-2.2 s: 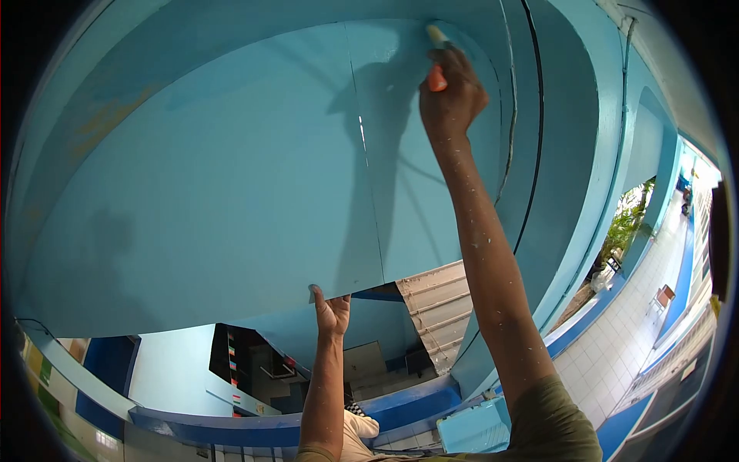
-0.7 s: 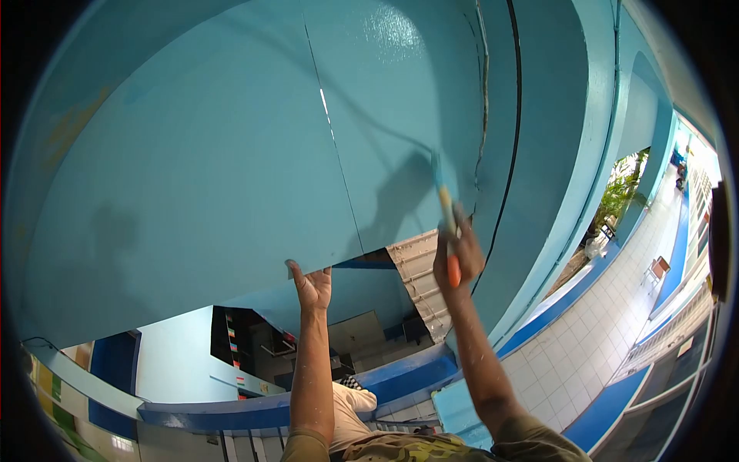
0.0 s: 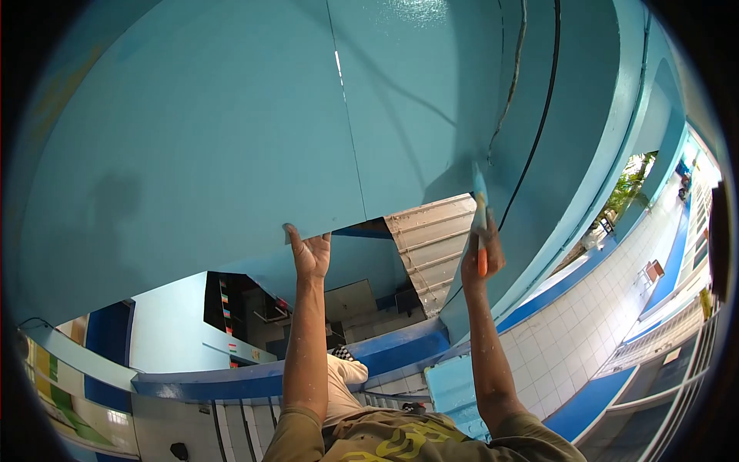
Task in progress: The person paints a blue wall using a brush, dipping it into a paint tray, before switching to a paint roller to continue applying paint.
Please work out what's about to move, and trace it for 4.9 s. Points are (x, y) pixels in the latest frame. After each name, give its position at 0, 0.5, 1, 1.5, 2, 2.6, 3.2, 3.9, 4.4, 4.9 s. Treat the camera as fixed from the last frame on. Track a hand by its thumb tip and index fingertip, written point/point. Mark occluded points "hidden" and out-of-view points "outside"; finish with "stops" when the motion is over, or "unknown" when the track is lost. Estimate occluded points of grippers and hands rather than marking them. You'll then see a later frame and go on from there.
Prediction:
paint brush with orange-tipped handle: (482, 214) (408, 247) (467, 217) (395, 231) (451, 300) (469, 377) (480, 382) (512, 413) (492, 350) outside
left hand: (288, 227)/(299, 206) (268, 232)/(288, 208) (229, 251)/(247, 220) (231, 253)/(246, 224) (229, 253)/(243, 222) (231, 248)/(250, 216) (232, 250)/(252, 218) (227, 251)/(250, 219) (231, 252)/(246, 226) (236, 252)/(251, 227)
right hand: (476, 225)/(480, 220) (407, 266)/(411, 263) (456, 235)/(463, 231) (399, 251)/(400, 249) (458, 304)/(461, 300) (475, 387)/(473, 382) (482, 387)/(482, 382) (520, 413)/(523, 411) (507, 346)/(509, 345) (257, 13)/outside

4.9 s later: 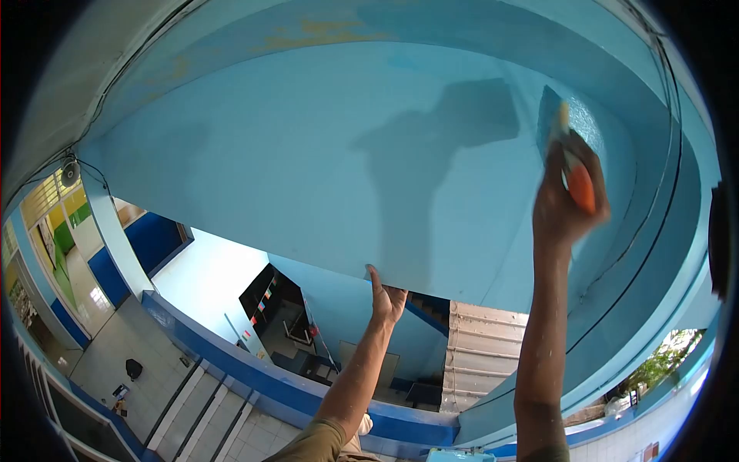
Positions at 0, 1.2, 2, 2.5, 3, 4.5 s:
paint brush with orange-tipped handle: (563, 129) (575, 108) (487, 96) (477, 110) (500, 273) (483, 366)
right hand: (559, 143)/(567, 132) (594, 107)/(593, 98) (503, 91)/(501, 100) (477, 134)/(473, 122) (519, 287)/(518, 281) (511, 399)/(499, 383)

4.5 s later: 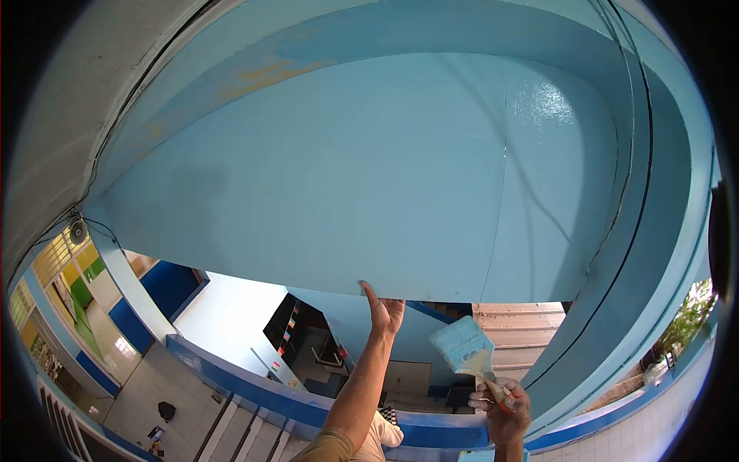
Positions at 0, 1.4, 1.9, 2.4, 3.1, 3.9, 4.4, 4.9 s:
paint brush with orange-tipped handle: (480, 364) (266, 123) (535, 101) (479, 71) (580, 126) (374, 89) (244, 135) (460, 113)
right hand: (514, 394)/(500, 379) (273, 141)/(278, 129) (541, 123)/(544, 110) (457, 92)/(472, 89) (575, 147)/(579, 139) (355, 110)/(369, 106) (264, 139)/(265, 133) (444, 124)/(459, 122)

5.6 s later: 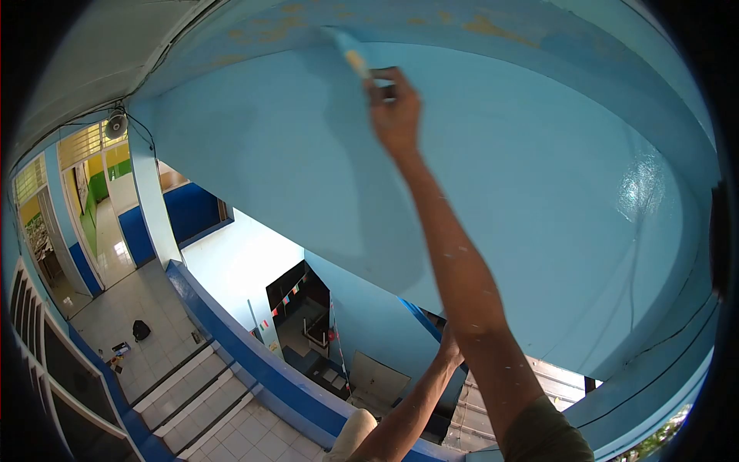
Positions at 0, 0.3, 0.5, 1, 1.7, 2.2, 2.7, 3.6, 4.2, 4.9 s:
paint brush with orange-tipped handle: (358, 64) (562, 122) (591, 161) (353, 71) (441, 61) (556, 107) (428, 61) (452, 76) (644, 203) (551, 115)
right hand: (373, 84)/(375, 80) (561, 143)/(559, 139) (575, 161)/(580, 165) (365, 95)/(371, 91) (424, 87)/(433, 86) (564, 139)/(560, 130) (436, 92)/(447, 92) (444, 105)/(451, 102) (622, 199)/(626, 200) (556, 143)/(556, 138)

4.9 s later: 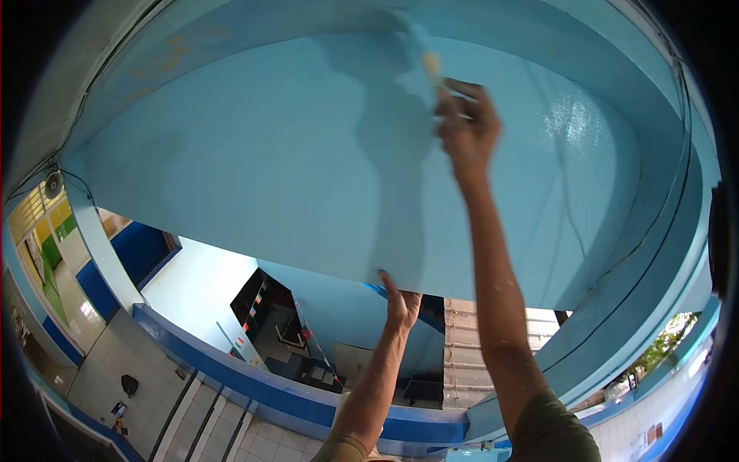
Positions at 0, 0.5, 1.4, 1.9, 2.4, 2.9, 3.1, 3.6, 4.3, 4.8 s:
paint brush with orange-tipped handle: (433, 67) (577, 106) (521, 376) outside outside outside outside outside outside outside
left hand: (379, 273)/(401, 260) (378, 273)/(399, 257) (376, 272)/(397, 255) (365, 262)/(403, 250) (356, 258)/(401, 248) stops
right hand: (442, 92)/(443, 87) (571, 130)/(577, 130) (516, 397)/(525, 389) outside outside outside outside outside outside outside

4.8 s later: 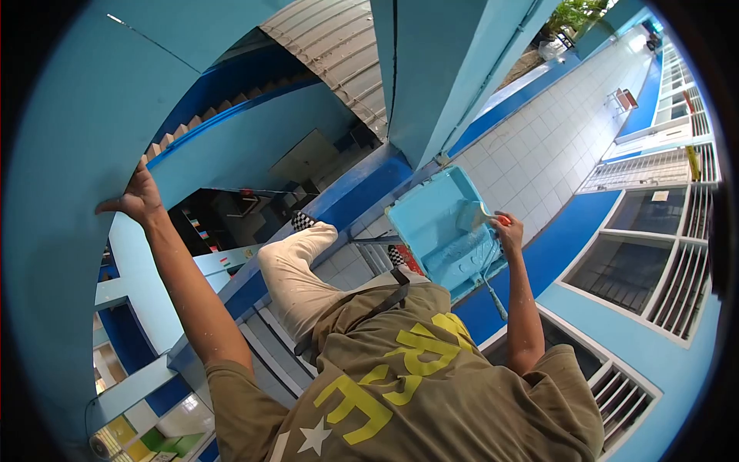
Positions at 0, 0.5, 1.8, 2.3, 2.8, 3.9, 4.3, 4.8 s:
paint brush with orange-tipped handle: (482, 218) (495, 275) hidden (464, 303) (468, 295) stops
paint roller with blue handle: (483, 278) (483, 278) (483, 278) (483, 278) (483, 278) (497, 276) (479, 254) (471, 238)
left hand: (96, 216)/(100, 158) (97, 217)/(102, 158) (96, 216)/(99, 174) (99, 218)/(102, 166) stops
right hand: (493, 219)/(494, 215) (512, 278)/(509, 278) (318, 188)/(326, 184) (481, 297)/(486, 294) (491, 296)/(499, 279) (499, 296)/(506, 296) (483, 270)/(491, 270) (472, 259)/(480, 258)

